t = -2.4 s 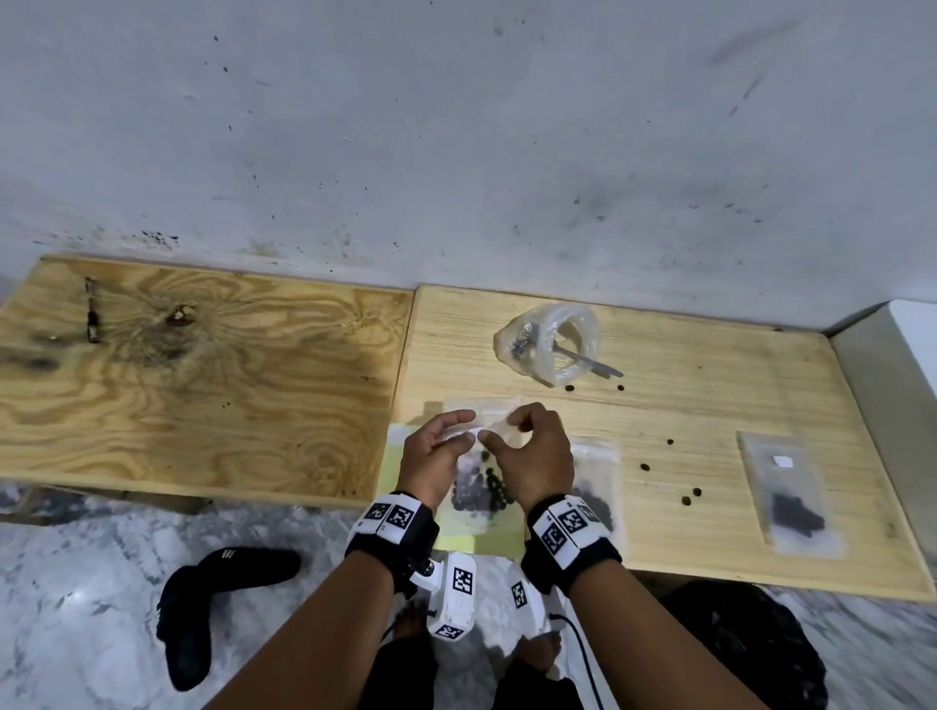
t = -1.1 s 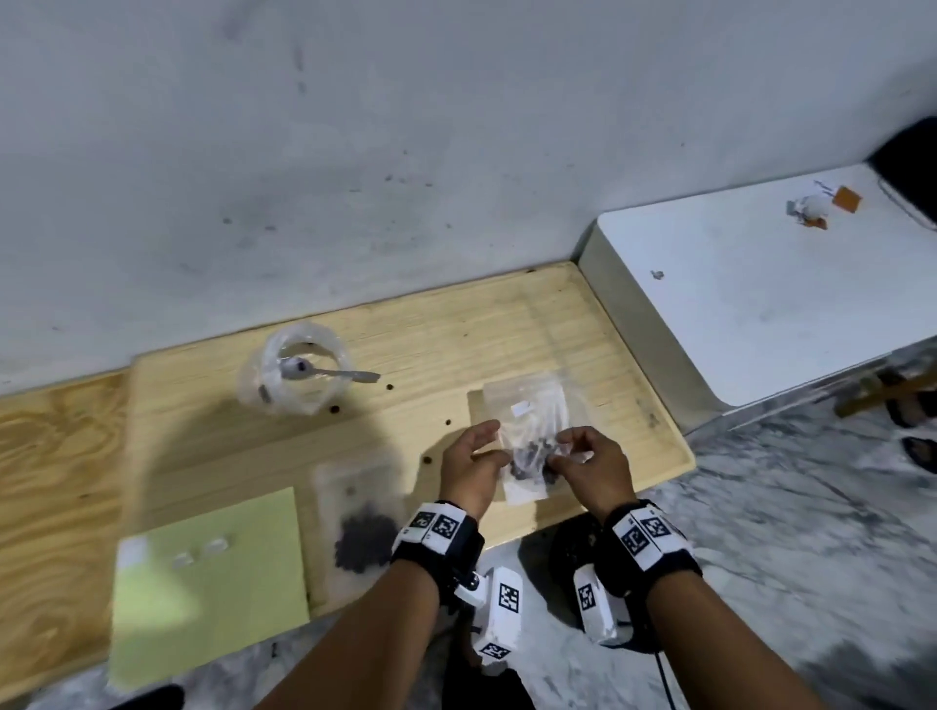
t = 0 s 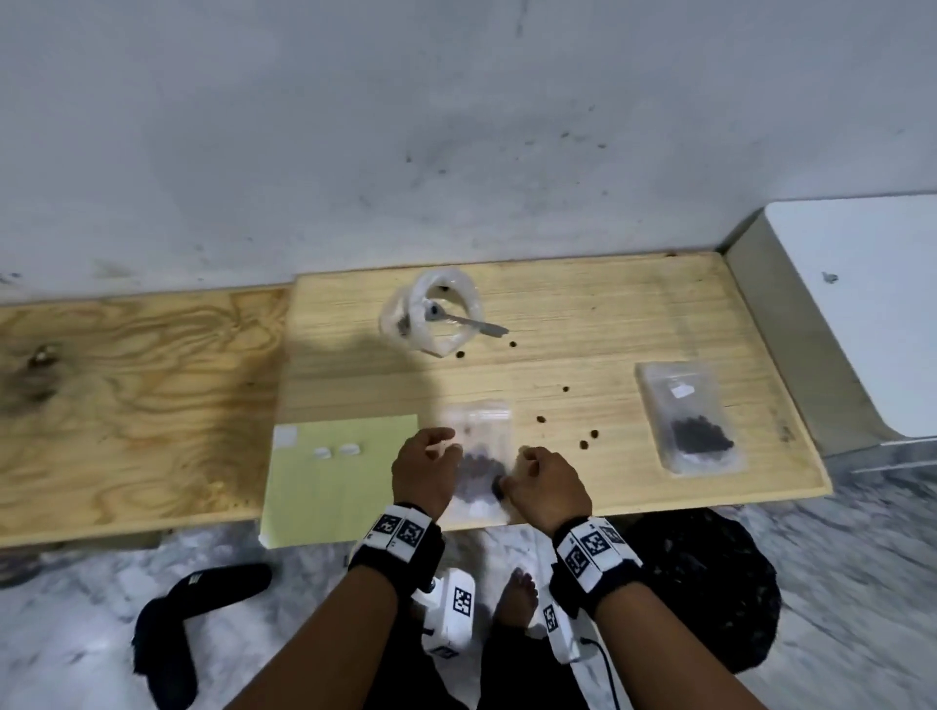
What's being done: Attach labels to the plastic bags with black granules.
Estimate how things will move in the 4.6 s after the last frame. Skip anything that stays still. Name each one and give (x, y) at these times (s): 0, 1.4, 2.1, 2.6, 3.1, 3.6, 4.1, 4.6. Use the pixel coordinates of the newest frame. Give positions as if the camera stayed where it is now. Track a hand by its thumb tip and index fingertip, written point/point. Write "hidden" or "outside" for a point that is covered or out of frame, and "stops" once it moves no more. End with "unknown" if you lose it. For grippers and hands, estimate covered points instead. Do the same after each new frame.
clear zip bag of black granules: (477, 463) (272, 440) (323, 465) (349, 466) (403, 452) (572, 426) (682, 410) (690, 417)
small white label: (348, 449) hidden (318, 427) (347, 430) (403, 415) (564, 388) (676, 384) (677, 383)
left hand: (455, 446)/(457, 435) (249, 438)/(247, 410) (306, 445)/(307, 415) (336, 433)/(335, 416) (389, 416)/(392, 402) (566, 405)/(564, 374) (687, 432)/(674, 410) (539, 429)/(544, 421)
right hand: (500, 478)/(519, 457) (341, 444)/(343, 454) (324, 418)/(325, 422) (343, 429)/(381, 406) (401, 416)/(434, 394) (598, 458)/(609, 448) (704, 438)/(712, 424) (546, 467)/(548, 455)

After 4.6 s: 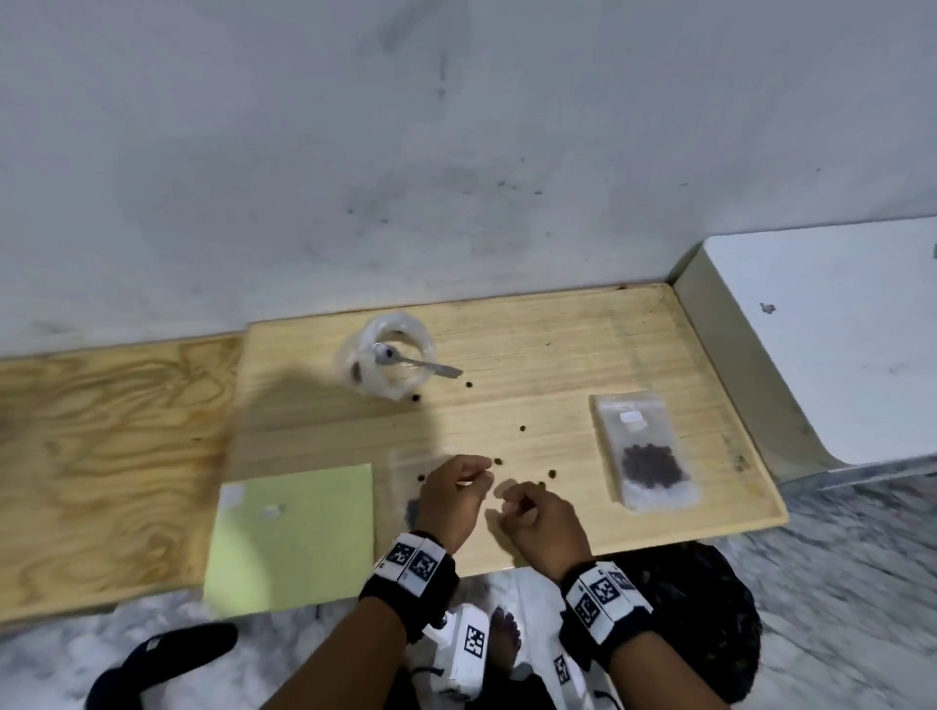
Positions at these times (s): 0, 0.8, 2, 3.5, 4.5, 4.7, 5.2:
clear zip bag of black granules: (413, 492) (349, 500) (217, 528) (261, 534) (271, 521) (270, 521) (284, 517)
small white label: (271, 511) (271, 511) (215, 481) (257, 489) (280, 463) (278, 462) (279, 470)
left hand: (489, 475)/(493, 467) (330, 496)/(331, 482) (195, 509)/(201, 472) (251, 501)/(249, 471) (268, 474)/(271, 457) stops
right hand: (498, 515)/(499, 502) (395, 512)/(390, 499) (212, 480)/(217, 488) (258, 496)/(283, 481) (275, 476)/(293, 467) (276, 479)/(288, 471) (339, 460)/(347, 466)

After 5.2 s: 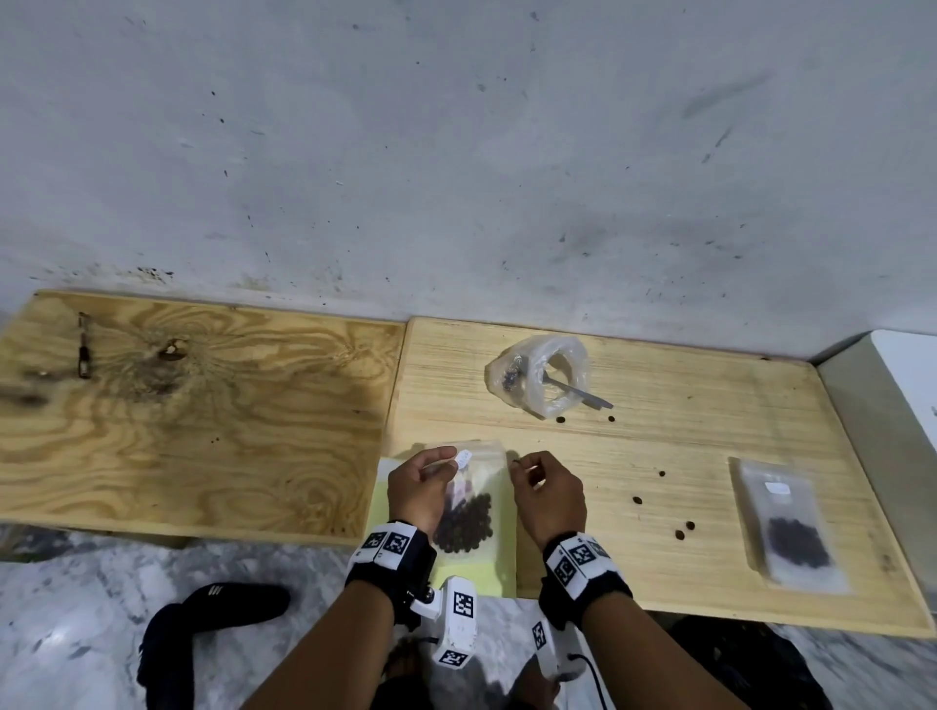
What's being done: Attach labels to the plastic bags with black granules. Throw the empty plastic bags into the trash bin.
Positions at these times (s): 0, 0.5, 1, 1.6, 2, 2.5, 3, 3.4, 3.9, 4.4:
clear zip bag of black granules: (468, 504) (469, 514) (469, 514) (476, 515) (475, 513) (482, 493) (629, 472) (769, 521) (789, 532) (789, 532)
small white label: (463, 458) (468, 468) (470, 474) (474, 478) (471, 476) (476, 453) (642, 429) (782, 484) stops
left hand: (453, 464)/(455, 451) (461, 475)/(462, 463) (469, 476)/(471, 461) (467, 483)/(470, 465) (468, 478)/(469, 461) (466, 479)/(467, 444) (624, 483)/(622, 453) (805, 528)/(778, 508) (679, 420)/(697, 409) (533, 381)/(563, 363)
right hand: (514, 463)/(519, 470) (502, 466)/(500, 454) (481, 469)/(487, 479) (481, 476)/(518, 465) (483, 473)/(511, 469) (505, 477)/(525, 483) (667, 513)/(678, 493) (818, 538)/(830, 532) (736, 455)/(742, 443) (594, 395)/(598, 388)

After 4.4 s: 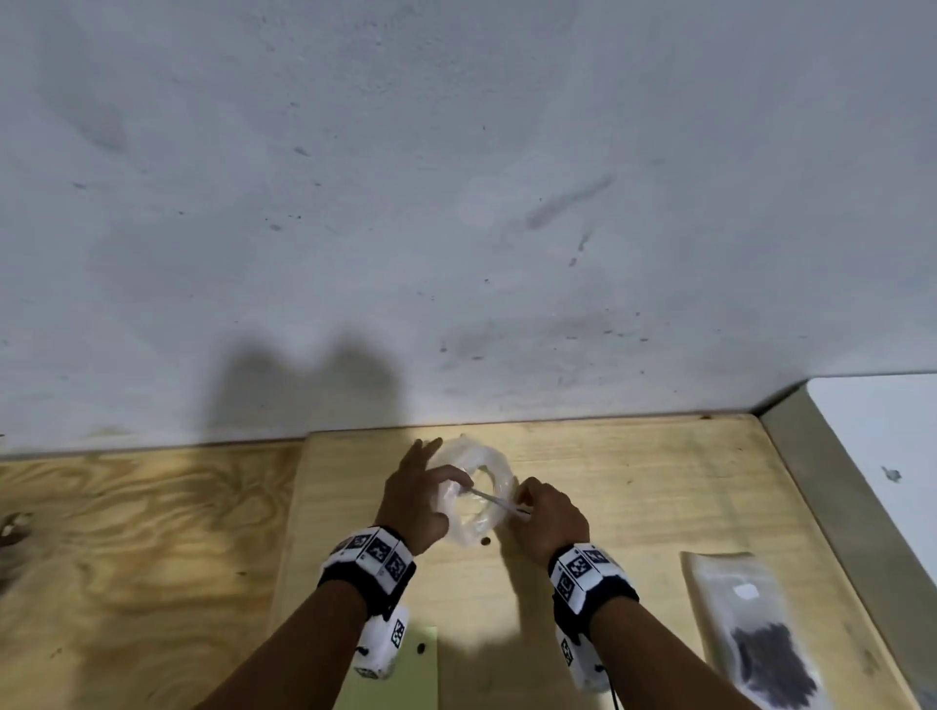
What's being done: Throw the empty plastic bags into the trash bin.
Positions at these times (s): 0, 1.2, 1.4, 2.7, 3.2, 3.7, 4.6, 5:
crumpled open plastic bag: (470, 490) (443, 490) (435, 496) (429, 528) (451, 531) (461, 531) (488, 524) (479, 529)
metal spoon: (493, 499) (582, 470) stops
loose black granules: hidden hidden hidden (654, 629) (662, 660) (648, 661) (616, 594) (626, 629)
left hand: (439, 513)/(470, 487) (437, 512)/(436, 474) (419, 523)/(428, 483) (417, 544)/(430, 522) (438, 551)/(452, 526) (450, 551)/(463, 528) (474, 542)/(491, 516) (465, 547)/(480, 522)
right hand: (514, 515)/(518, 505) (605, 516)/(603, 509) (609, 519)/(607, 512) (653, 633)/(648, 639) (642, 673)/(653, 678) (631, 671)/(622, 665) (609, 600)/(607, 600) (618, 611)/(620, 617)

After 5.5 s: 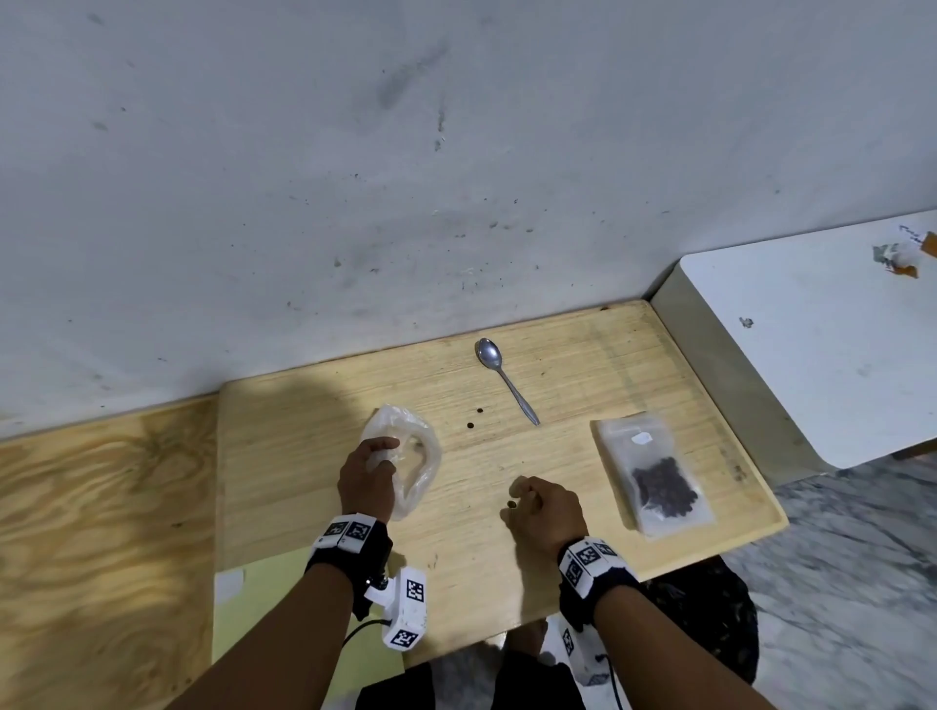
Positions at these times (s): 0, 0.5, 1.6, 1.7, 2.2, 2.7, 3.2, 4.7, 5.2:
crumpled open plastic bag: (401, 457) (400, 445) (391, 411) (390, 413) (388, 417) (373, 431) (374, 427) (368, 423) (331, 448)
loose black granules: (527, 502) (537, 480) (494, 401) (495, 404) (498, 409) (485, 419) (482, 423) (476, 427) (431, 443)
left hand: (386, 472)/(399, 448) (386, 461)/(396, 434) (377, 427)/(386, 403) (376, 431)/(385, 406) (374, 432)/(382, 407) (358, 450)/(366, 425) (360, 443)/(368, 418) (354, 441)/(362, 415) (316, 469)/(324, 442)
right hand: (519, 500)/(514, 499) (536, 471)/(529, 472) (478, 402)/(487, 396) (485, 405)/(487, 401) (496, 398)/(481, 402) (478, 416)/(488, 417) (468, 425)/(469, 421) (471, 422)/(460, 421) (411, 457)/(418, 447)

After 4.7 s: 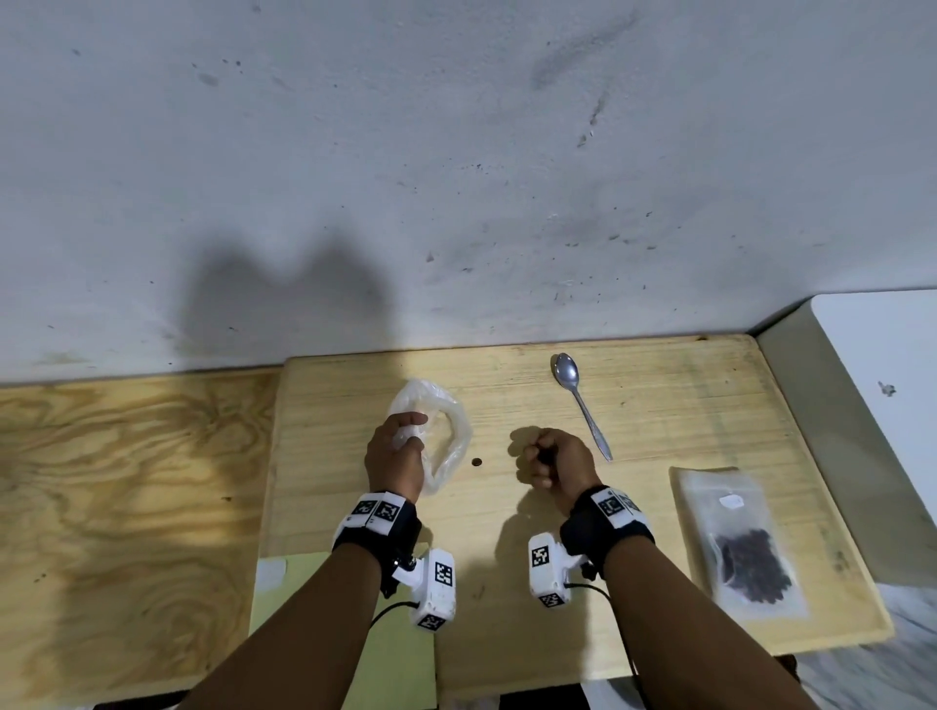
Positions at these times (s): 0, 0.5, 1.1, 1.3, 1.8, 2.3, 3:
crumpled open plastic bag: (430, 432) (390, 452) (408, 470) (493, 497) (822, 701) outside (795, 687)
loose black granules: (546, 457) (493, 463) (546, 497) (607, 555) outside outside outside
left hand: (414, 448)/(426, 423) (371, 471)/(383, 445) (390, 485)/(408, 461) (469, 508)/(494, 490) (782, 691)/(830, 691) outside (779, 680)/(806, 676)
right hand: (540, 449)/(530, 447) (469, 474)/(479, 465) (546, 474)/(534, 492) (582, 518)/(593, 556) outside outside outside

